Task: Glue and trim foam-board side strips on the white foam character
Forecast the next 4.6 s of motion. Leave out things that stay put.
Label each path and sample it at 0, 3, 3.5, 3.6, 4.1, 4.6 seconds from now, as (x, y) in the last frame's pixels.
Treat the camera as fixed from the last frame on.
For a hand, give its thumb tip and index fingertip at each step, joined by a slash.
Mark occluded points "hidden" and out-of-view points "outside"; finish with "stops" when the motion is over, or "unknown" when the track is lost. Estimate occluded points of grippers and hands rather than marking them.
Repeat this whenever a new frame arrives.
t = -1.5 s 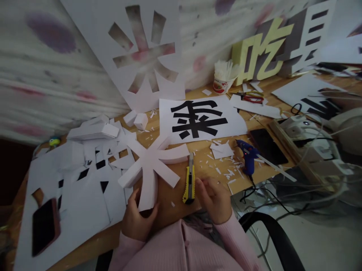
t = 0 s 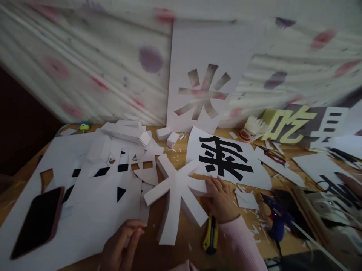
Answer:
white 3D foam-board character: (178, 183) (198, 171) (211, 174) (216, 170) (195, 165) (175, 158)
right hand: (210, 196)/(206, 180) (218, 198)/(220, 192) (231, 204)/(224, 197) (235, 206)/(225, 199) (208, 197)/(195, 196) (198, 188)/(182, 194)

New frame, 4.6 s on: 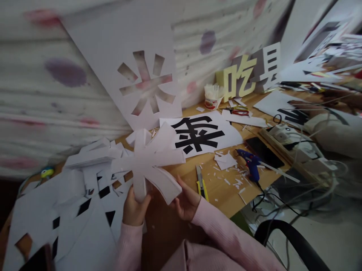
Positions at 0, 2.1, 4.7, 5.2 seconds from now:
white 3D foam-board character: (144, 160) (110, 180) hidden hidden
yellow utility knife: (201, 185) (201, 185) (188, 186) (188, 201)
left hand: (151, 191)/(142, 181) (160, 180)/(154, 174) unknown
right hand: (177, 174)/(162, 188) (174, 187)/(168, 187) (185, 188)/(179, 187) (182, 204)/(184, 205)

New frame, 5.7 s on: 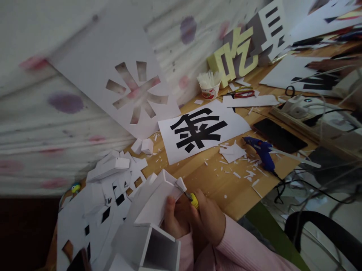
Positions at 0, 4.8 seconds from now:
yellow utility knife: (193, 199) (193, 210)
right hand: (189, 203)/(189, 203) (186, 209)/(184, 208)

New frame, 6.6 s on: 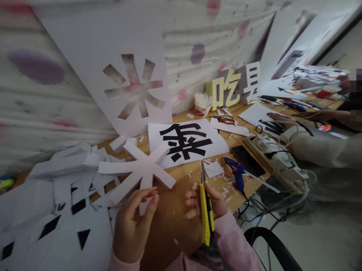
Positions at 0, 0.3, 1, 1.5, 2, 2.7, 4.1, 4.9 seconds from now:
yellow utility knife: (206, 209) (191, 212) (246, 204) (189, 230) (191, 236) (191, 223) (208, 189) (185, 177)
left hand: (157, 198)/(153, 192) (177, 194)/(182, 192) (103, 202)/(106, 195) (159, 223)/(159, 229) (153, 230)/(162, 221) (154, 216)/(167, 227) (85, 244)/(90, 259) (102, 220)/(106, 204)
right hand: (202, 182)/(194, 189) (184, 187)/(170, 192) (236, 189)/(228, 181) (177, 210)/(175, 207) (178, 213)/(174, 210) (183, 208)/(175, 201) (183, 188)/(187, 181) (165, 178)/(171, 178)

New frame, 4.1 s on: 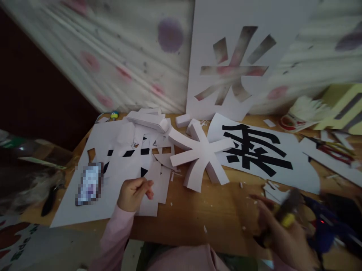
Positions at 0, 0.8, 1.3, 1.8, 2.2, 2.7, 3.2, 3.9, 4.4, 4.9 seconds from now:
white 3D foam-board character: (204, 151) (211, 149) (232, 152) (187, 186) (208, 209) (207, 212) (206, 215) (219, 202) (219, 205) (219, 210)
yellow utility knife: (281, 218) (256, 187) (243, 227) (292, 235) (253, 221) (245, 218) (243, 217) (245, 197) stops
left hand: (156, 181)/(155, 191) (172, 173)/(175, 163) (246, 176)/(253, 154) (247, 181)/(234, 168) (238, 195)/(228, 167) (227, 197)/(214, 169) (227, 197)/(214, 171) (232, 184)/(227, 168) (237, 195)/(222, 170) (231, 189)/(224, 175)
right hand: (245, 195)/(245, 190) (232, 174)/(233, 177) (242, 191)/(227, 200) (278, 221)/(269, 223) (249, 212)/(246, 222) (241, 210)/(237, 218) (238, 209)/(235, 215) (243, 196)/(241, 198) (247, 191)/(242, 191) (248, 192)/(242, 193)

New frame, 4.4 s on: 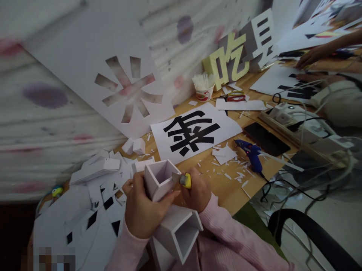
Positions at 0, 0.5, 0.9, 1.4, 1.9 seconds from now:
white 3D foam-board character: (165, 211) (162, 218) (152, 232) (153, 233) (154, 237)
yellow utility knife: (186, 180) (183, 184) (197, 164) (190, 196) (191, 179)
left hand: (173, 190)/(151, 180) (167, 189)/(149, 186) (162, 201)/(141, 196) (157, 203)/(140, 203) (163, 209)/(144, 203)
right hand: (183, 178)/(182, 180) (181, 180)/(180, 183) (193, 166)/(194, 174) (178, 188)/(184, 197) (186, 175)/(191, 184)

